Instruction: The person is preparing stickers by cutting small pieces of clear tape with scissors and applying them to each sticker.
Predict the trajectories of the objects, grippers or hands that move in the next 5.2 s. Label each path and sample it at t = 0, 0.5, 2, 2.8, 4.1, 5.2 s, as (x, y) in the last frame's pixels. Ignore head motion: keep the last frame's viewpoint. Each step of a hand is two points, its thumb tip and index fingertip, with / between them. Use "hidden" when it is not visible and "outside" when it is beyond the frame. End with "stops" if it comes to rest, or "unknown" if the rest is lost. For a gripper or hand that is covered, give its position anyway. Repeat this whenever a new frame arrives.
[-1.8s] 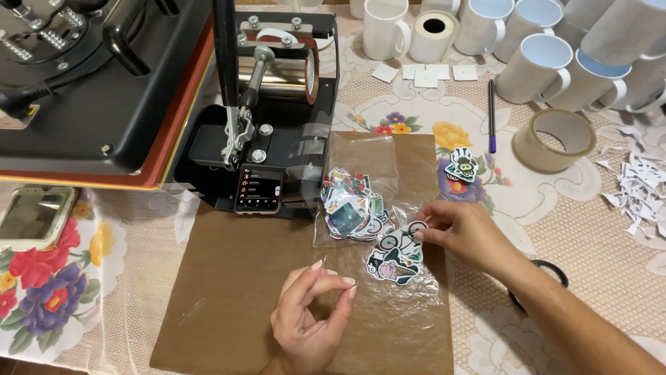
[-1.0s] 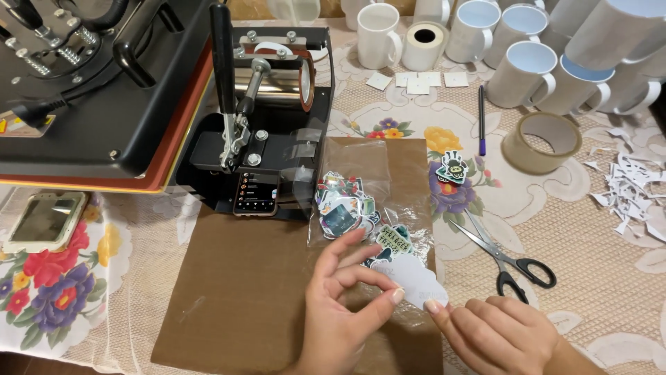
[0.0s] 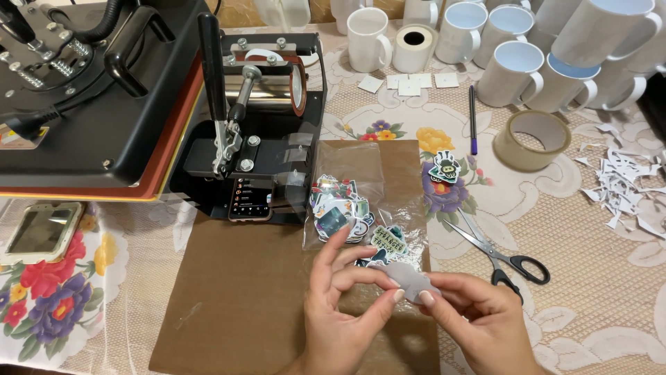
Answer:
black-handled scissors: (494, 255) (494, 255) (494, 255) (494, 255) (497, 256) (462, 329)
bicycle sticker: (408, 281) (412, 298) (445, 170) (443, 164) stops
left hand: (398, 288)/(345, 226) (408, 300)/(342, 221) (390, 254)/(395, 227) (399, 279)/(406, 239) (409, 273)/(407, 269) (436, 277)/(440, 271)
right hand: (425, 302)/(418, 282) (424, 315)/(421, 306) (466, 179)/(464, 193) (416, 257)/(418, 255) (507, 289)/(500, 251) (429, 374)/(445, 347)

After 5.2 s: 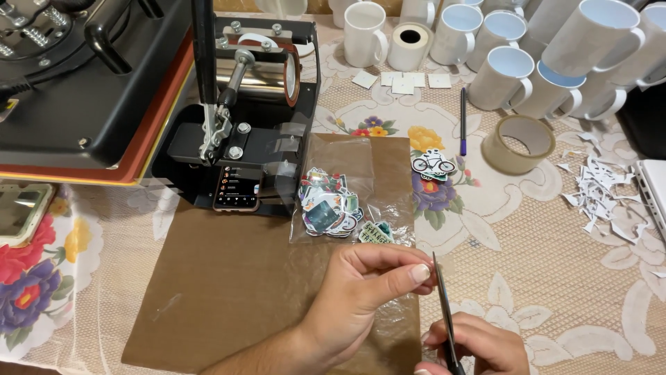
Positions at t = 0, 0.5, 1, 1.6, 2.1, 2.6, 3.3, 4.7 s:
black-handled scissors: (448, 325) (451, 324) (465, 318) (459, 307) (476, 268) (466, 267) stops
pink ice cream sticker: (371, 268) (371, 268) (371, 268) (371, 268) (365, 266) (361, 264) (384, 257) (386, 263)
left hand: (425, 273)/(429, 267) (427, 272)/(431, 268) (418, 275)/(416, 272) (406, 262)/(387, 194) (373, 267)/(342, 218) (340, 255)/(308, 222) (352, 277)/(325, 224) (384, 272)/(378, 269)
right hand: (412, 370)/(428, 344) (411, 356)/(431, 342) (437, 316)/(456, 316) (483, 301)/(474, 298) (478, 300)/(483, 255) (355, 282)/(376, 266) (400, 268)/(400, 266) (404, 276)/(396, 265)

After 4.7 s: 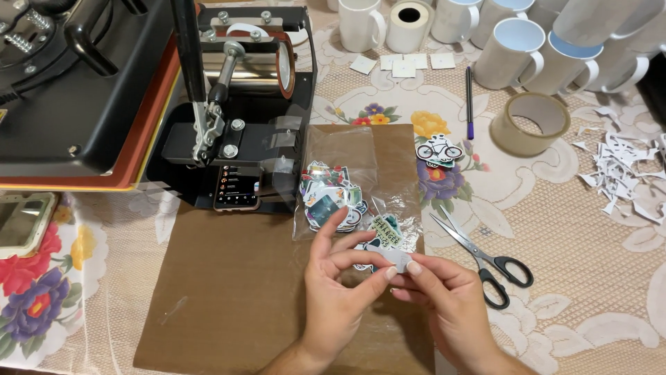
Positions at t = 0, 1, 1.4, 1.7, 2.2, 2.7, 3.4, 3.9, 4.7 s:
pink ice cream sticker: (393, 257) (387, 267) (412, 254) (446, 157) (453, 160) stops
dark teal silhouette sticker: hidden (375, 262) (375, 262) (375, 262) (375, 262) (375, 262) (391, 261) (397, 254) (396, 269)
left hand: (392, 268)/(386, 264) (398, 275)/(334, 206) (386, 269)/(347, 210) (381, 286)/(383, 246) (369, 283)/(378, 266) (380, 290)/(377, 256) (367, 252)/(371, 244) (382, 261)/(388, 241) (395, 283)/(398, 259)
right hand: (413, 269)/(405, 257) (404, 288)/(399, 275) (432, 257)/(425, 250) (454, 156)/(459, 143) (408, 273)/(393, 259) (420, 266)/(424, 262) (409, 271)/(404, 267) (404, 268)/(402, 264) (405, 271)/(405, 270)

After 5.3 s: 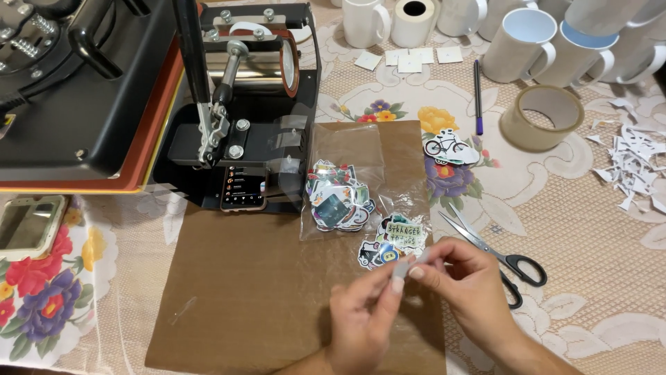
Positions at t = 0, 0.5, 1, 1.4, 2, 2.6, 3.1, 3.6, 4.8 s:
black-handled scissors: (491, 253) (491, 253) (491, 253) (491, 253) (491, 253) (491, 253) (491, 253) (491, 253) (504, 280)
pink ice cream sticker: (462, 156) (462, 156) (462, 156) (463, 155) (465, 153) (465, 143) (471, 142) stops
dark teal silhouette sticker: (406, 267) (397, 255) (452, 173) (455, 150) (450, 140) stops
strip of clear tape: hidden hidden hidden hidden hidden hidden hidden (266, 201) (418, 265)
left hand: (401, 283)/(409, 260) (404, 275)/(389, 241) (379, 252)/(376, 231) (387, 258)/(388, 244) (388, 259)/(389, 245) (381, 253)/(380, 241) (272, 209)/(258, 187) (270, 201)/(269, 204) (412, 270)/(409, 263)
right hand: (411, 271)/(420, 268) (418, 263)/(414, 267) (467, 182)/(467, 183) (466, 148)/(464, 145) (468, 165)/(466, 133) (462, 150)/(475, 127) (504, 194)/(511, 166) (515, 223)/(519, 189) (503, 312)/(500, 266)

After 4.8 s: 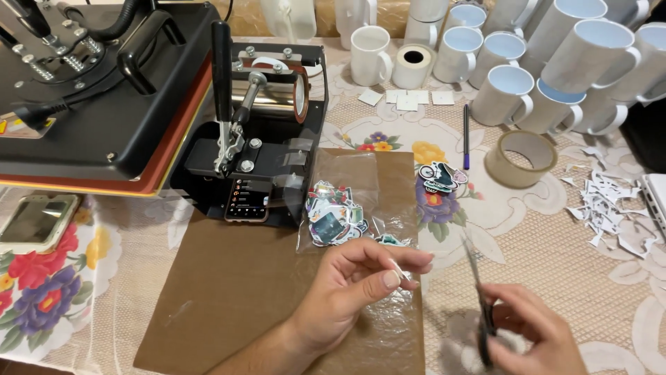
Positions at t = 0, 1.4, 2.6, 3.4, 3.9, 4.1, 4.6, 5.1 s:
black-handled scissors: (484, 304) (455, 321) (456, 311) (484, 285) (486, 274) stops
Stranger Things lettering sticker: (394, 253) (394, 253) (394, 253) (394, 253) (392, 254) (389, 254) (400, 243) (383, 275)
strip of clear tape: (402, 274) (420, 280) (399, 270) (384, 268) (361, 260) (366, 265) (369, 271) (380, 283)
left hand: (396, 278)/(394, 272) (409, 277)/(405, 279) (395, 272)/(384, 227) (378, 273)/(365, 231) (362, 263)/(342, 227) (365, 267)/(347, 230) (368, 273)/(352, 230) (380, 285)/(365, 233)
right hand: (483, 336)/(480, 291) (451, 360)/(438, 350) (491, 337)/(474, 305) (483, 314)/(492, 275) (394, 278)/(389, 248) (396, 270)/(393, 250) (415, 254)/(409, 247) (398, 278)/(392, 269)

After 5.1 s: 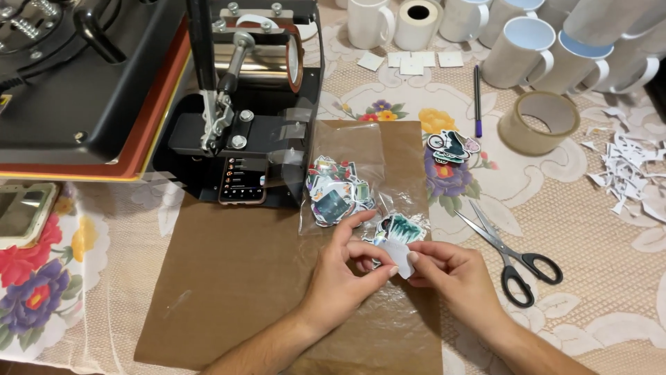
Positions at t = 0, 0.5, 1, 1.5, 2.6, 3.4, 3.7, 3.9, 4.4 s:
black-handled scissors: (506, 251) (506, 251) (506, 251) (506, 251) (506, 251) (496, 244) (509, 257) (519, 262) (430, 318)
Stranger Things lettering sticker: (396, 256) (400, 262) (400, 264) (401, 261) (435, 195) (455, 146) stops
strip of clear tape: (395, 267) hidden hidden hidden hidden (381, 248) (385, 255) (385, 257) (391, 259)
left hand: (396, 269)/(376, 213) (392, 264)/(372, 211) (389, 261)/(368, 211) (394, 265)/(368, 207) (383, 247)/(379, 229) (380, 248)/(378, 246) (382, 256)/(378, 255) (383, 260)/(379, 257) (383, 262)/(385, 255)
right hand: (412, 258)/(404, 249) (409, 265)/(402, 253) (407, 263)/(401, 254) (409, 259)/(401, 250) (451, 196)/(446, 182) (502, 268)/(504, 241) (527, 291)/(519, 252) (528, 296)/(529, 242) (406, 350)/(419, 327)

